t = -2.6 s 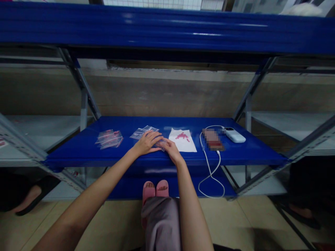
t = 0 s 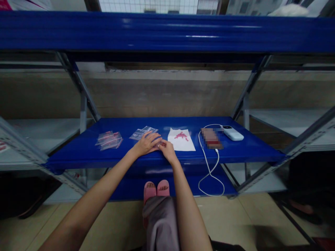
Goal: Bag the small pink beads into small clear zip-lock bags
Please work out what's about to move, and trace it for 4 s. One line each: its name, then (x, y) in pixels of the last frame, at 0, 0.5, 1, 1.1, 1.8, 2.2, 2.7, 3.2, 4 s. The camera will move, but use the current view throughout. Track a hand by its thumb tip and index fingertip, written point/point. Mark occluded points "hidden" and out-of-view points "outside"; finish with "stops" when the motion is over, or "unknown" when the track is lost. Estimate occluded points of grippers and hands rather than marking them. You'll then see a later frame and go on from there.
small clear zip-lock bag: (158, 142) (154, 139) stops
left hand: (158, 146)/(161, 140) (155, 141)/(155, 133) (155, 140)/(154, 131) stops
right hand: (157, 145)/(155, 142) (168, 139)/(168, 132) (189, 140)/(190, 137) (188, 139)/(189, 138) (189, 139)/(189, 140) (190, 140)/(190, 141) (172, 130)/(172, 131) (155, 135)/(155, 135) (187, 136)/(187, 134)

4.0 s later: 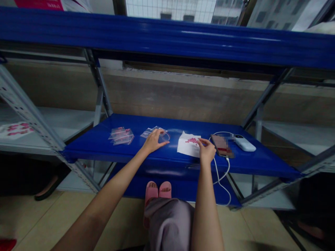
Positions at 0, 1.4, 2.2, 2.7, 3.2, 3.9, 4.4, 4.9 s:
right hand: (198, 141)/(199, 139) (175, 134)/(173, 131) (198, 145)/(198, 144) (188, 134)/(187, 133) (175, 132)/(173, 130) (189, 142)/(188, 142) (172, 131)/(171, 132) (183, 134)/(181, 133)

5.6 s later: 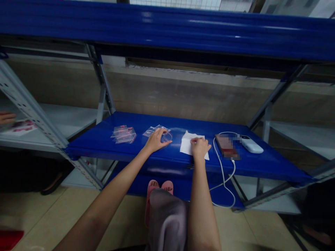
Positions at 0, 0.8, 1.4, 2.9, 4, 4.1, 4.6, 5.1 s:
right hand: (194, 142)/(193, 141) (176, 129)/(175, 131) (191, 135)/(190, 135) (179, 132)/(178, 134) (203, 144)/(203, 143) (203, 144)/(203, 143) (186, 133)/(185, 133) (183, 131)/(181, 131)

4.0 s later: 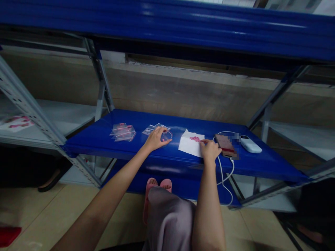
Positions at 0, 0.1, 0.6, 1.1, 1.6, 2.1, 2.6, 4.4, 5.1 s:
right hand: (203, 143)/(203, 142) (203, 143)/(202, 142) (186, 131)/(185, 132) (183, 130)/(181, 129) (203, 138)/(202, 136) (204, 138)/(203, 139) (201, 138)/(201, 138) (197, 131)/(196, 129) (163, 130)/(167, 128)

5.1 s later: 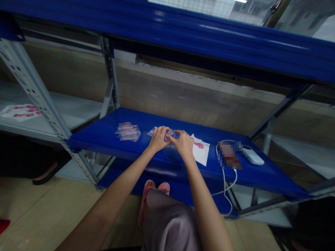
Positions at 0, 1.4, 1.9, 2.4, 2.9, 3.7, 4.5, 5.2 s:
small clear zip-lock bag: (170, 136) (172, 144) (172, 144) (171, 146) (168, 147) (167, 148) (169, 149) (132, 112)
left hand: (171, 139)/(170, 131) (172, 135)/(172, 137) (170, 134)/(169, 136) (172, 136)/(171, 138) (172, 138)/(171, 140) (171, 139)/(171, 140) (172, 139)/(173, 140) (130, 112)/(132, 108)
right hand: (169, 134)/(173, 132) (173, 134)/(173, 136) (177, 137)/(177, 138) (178, 139)/(177, 141) (174, 139)/(174, 139) (174, 138)/(174, 142) (176, 139)/(175, 142) (176, 139)/(173, 139)

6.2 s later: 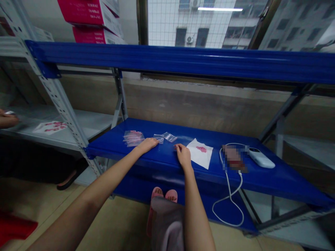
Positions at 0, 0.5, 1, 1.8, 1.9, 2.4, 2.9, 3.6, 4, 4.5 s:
small clear zip-lock bag: (158, 139) (174, 142) (179, 145) (181, 148) (179, 147) (180, 147) (180, 146) (179, 144) (183, 143) (183, 147)
left hand: (157, 144)/(158, 146) (175, 144)/(175, 144) (182, 148)/(178, 148) (180, 144)/(177, 145) (180, 146)/(178, 146) (181, 147)/(179, 148) (179, 146)/(179, 148) (178, 149)/(177, 151) (179, 147)/(179, 150) (182, 154)/(182, 156)
right hand: (177, 145)/(174, 146) (176, 143)/(176, 141) (180, 142)/(176, 144) (185, 144)/(184, 143) (182, 144)/(182, 144) (181, 146)/(178, 148) (182, 147)/(182, 150) (181, 146)/(179, 149) (183, 146)/(183, 146) (181, 147)/(180, 142)

